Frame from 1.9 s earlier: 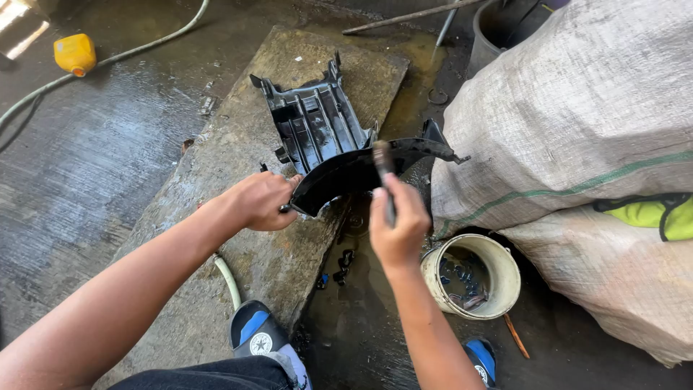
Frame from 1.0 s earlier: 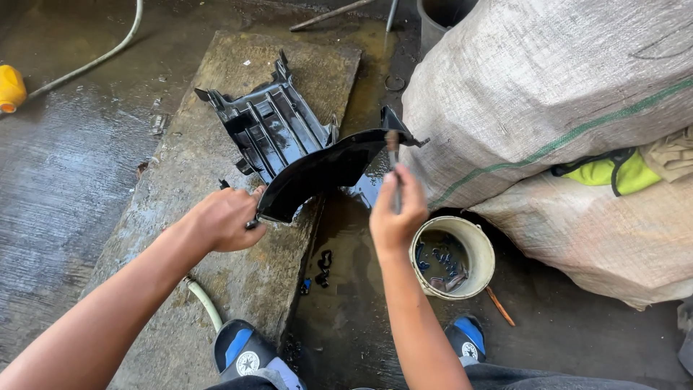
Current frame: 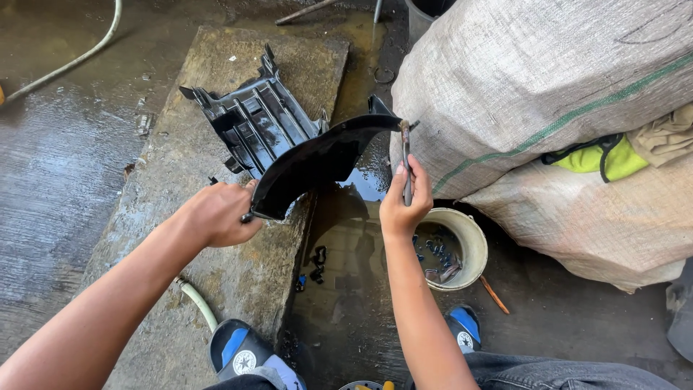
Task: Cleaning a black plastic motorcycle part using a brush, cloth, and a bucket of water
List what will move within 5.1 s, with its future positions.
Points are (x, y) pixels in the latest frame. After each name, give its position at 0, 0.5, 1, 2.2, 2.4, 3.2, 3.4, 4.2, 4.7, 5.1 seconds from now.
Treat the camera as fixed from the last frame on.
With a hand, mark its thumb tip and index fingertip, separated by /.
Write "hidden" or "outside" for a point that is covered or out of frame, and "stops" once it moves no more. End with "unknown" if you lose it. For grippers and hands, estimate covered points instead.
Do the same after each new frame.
black plastic motorcycle panel: (298, 165) (296, 163) (296, 160) (296, 160) (296, 171) (282, 152) (278, 146) (281, 148) (281, 143) (282, 140)
paintbrush: (406, 160) (408, 158) (421, 162) (418, 166) (459, 213) (397, 175) (279, 187) (264, 194) (267, 189) (329, 142)
left hand: (257, 219)/(248, 185) (251, 221)/(240, 188) (246, 221)/(237, 188) (254, 225)/(242, 195) (263, 230)/(254, 189) (236, 189)/(240, 191) (219, 176)/(226, 181) (219, 177)/(224, 190) (225, 184)/(223, 181) (241, 187)/(233, 176)
right hand: (403, 167)/(409, 157) (408, 167)/(412, 157) (421, 170)/(426, 158) (426, 164)/(428, 160) (460, 209)/(463, 212) (404, 173)/(399, 167) (291, 190)/(283, 180) (271, 205)/(267, 192) (273, 197)/(271, 187) (339, 149)/(339, 137)

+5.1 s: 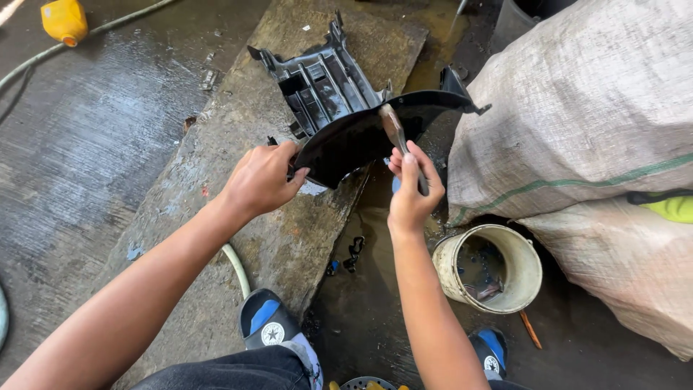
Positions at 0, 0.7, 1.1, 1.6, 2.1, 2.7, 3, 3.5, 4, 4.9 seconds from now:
black plastic motorcycle panel: (352, 132) (357, 144) (344, 169) (334, 166) (320, 163) (321, 157) (320, 154) (320, 157) (330, 152) (319, 154)
paintbrush: (402, 146) (512, 132) (479, 164) (484, 279) (446, 204) (284, 189) (287, 184) (296, 193) (293, 168) (336, 144)
left hand: (301, 171)/(294, 158) (280, 75)/(269, 96) (276, 128)/(267, 136) (264, 123)/(257, 136) (248, 122)/(247, 129) (251, 121)/(244, 142) (250, 122)/(242, 142) (247, 120)/(242, 141) (250, 121)/(245, 141) (266, 127)/(260, 140)
right hand: (410, 156)/(412, 143) (514, 163)/(513, 141) (487, 177)/(489, 160) (482, 269)/(485, 276) (448, 208)/(447, 191) (290, 197)/(288, 187) (294, 193)/(290, 182) (301, 198)/(298, 190) (298, 182)/(296, 166) (335, 153)/(338, 142)

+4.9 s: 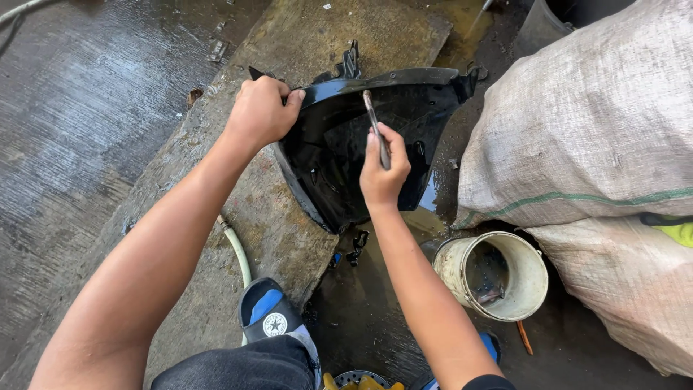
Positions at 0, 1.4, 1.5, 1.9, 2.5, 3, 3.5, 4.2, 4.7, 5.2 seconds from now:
black plastic motorcycle panel: (352, 135) (378, 146) (381, 145) (385, 145) (387, 144) (382, 144) (385, 148) (386, 147) (369, 143) (371, 139)
paintbrush: (376, 128) (510, 274) (487, 288) (484, 278) (481, 266) hidden hidden (566, 322) (544, 346) (544, 346)
pinkish-grey cloth: (489, 295) (489, 295) (489, 295) (489, 295) (490, 283) (490, 273) (458, 262) (453, 257) (448, 265) (465, 264)
left hand: (301, 100)/(291, 113) (312, 115)/(298, 129) (312, 122)/(293, 143) (318, 121)/(294, 139) (313, 123)/(296, 145) (311, 122)/(296, 142) (316, 125)/(303, 144) (314, 120)/(297, 142) (297, 104)/(291, 105) (302, 109)/(311, 95)
right hand: (374, 137)/(377, 126) (510, 280)/(509, 270) (490, 290)/(487, 283) (483, 287)/(467, 281) (481, 297)/(477, 293) (496, 258)/(494, 272) (485, 271)/(481, 262) (587, 340)/(590, 339) (454, 291)/(446, 262) (466, 297)/(450, 274)

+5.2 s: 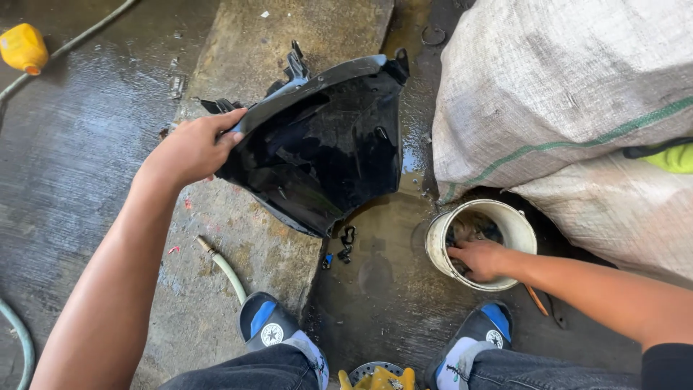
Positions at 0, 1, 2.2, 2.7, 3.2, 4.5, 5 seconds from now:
black plastic motorcycle panel: (314, 146) (307, 138) hidden hidden (297, 128) (309, 168) (327, 153)
pinkish-grey cloth: (463, 238) (463, 262) (456, 264) (427, 266) hidden (327, 102) (373, 71)
left hand: (232, 137)/(243, 119) (230, 123)/(244, 105) unknown
right hand: (467, 273)/(448, 252) (470, 269)/(486, 278) (444, 273)/(452, 271) (446, 285)/(455, 285) (436, 267)/(447, 265) (321, 102)/(323, 76) (366, 64)/(387, 37)

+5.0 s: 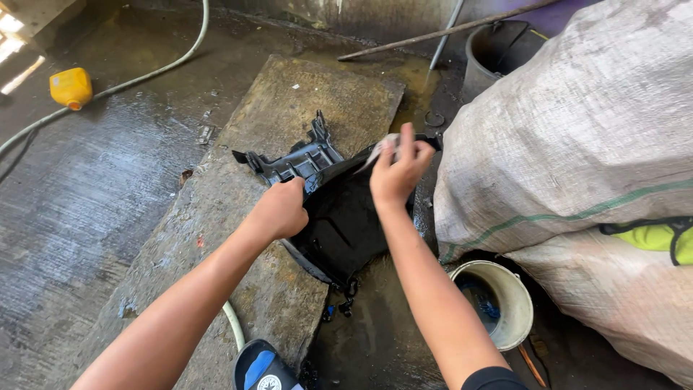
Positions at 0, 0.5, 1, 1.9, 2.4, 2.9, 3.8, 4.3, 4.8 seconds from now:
black plastic motorcycle panel: (341, 211) (341, 208) (358, 199) (354, 203) (352, 199) (354, 198) (350, 200) (347, 192) (348, 192)
pinkish-grey cloth: (384, 148) (389, 145) (319, 198) (308, 225) (312, 227) (304, 229) (318, 232) (313, 211) (308, 205)
left hand: (296, 208)/(299, 191) (299, 209)/(303, 182) (304, 193)/(305, 190) (307, 191)/(315, 190) (309, 195)/(311, 187) (301, 199)/(315, 177) (290, 218)/(302, 180) stops
right hand: (381, 144)/(400, 126) (380, 150)/(393, 144) (310, 205)/(320, 205) (296, 225)/(303, 213) (306, 234)/(313, 219) (300, 244)/(311, 218) (304, 243)/(309, 226) (307, 219)/(306, 203) (305, 213)/(306, 199)

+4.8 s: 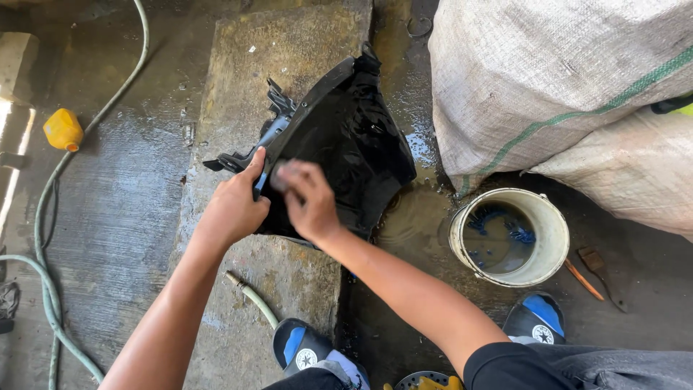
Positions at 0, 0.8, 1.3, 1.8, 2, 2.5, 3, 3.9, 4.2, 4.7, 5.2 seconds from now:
black plastic motorcycle panel: (323, 146) (332, 146) (315, 152) (324, 152) (322, 164) (347, 192) (376, 230) (376, 247) (359, 268) stops
pinkish-grey cloth: (285, 175) (298, 164) (327, 147) (330, 187) (368, 198) (483, 189) (524, 182) (528, 168) (484, 177) (471, 176) (440, 165)
left hand: (261, 199)/(261, 152) (262, 203)/(263, 155) (264, 201)/(263, 151) (267, 197)/(265, 151) (272, 194)/(270, 148) (377, 224)/(379, 162) (471, 264)/(445, 231) (506, 274)/(485, 225) (476, 207)/(454, 174) (401, 135)/(415, 145) (386, 114)/(386, 107)
right hand: (286, 185)/(278, 170) (296, 175)/(299, 154) (324, 161)/(335, 140) (326, 201)/(330, 177) (359, 207)/(362, 186) (461, 167)/(458, 167) (501, 156)/(502, 161) (542, 167)/(523, 144) (496, 164)/(503, 160) (504, 141)/(488, 153) (498, 149)/(470, 160)

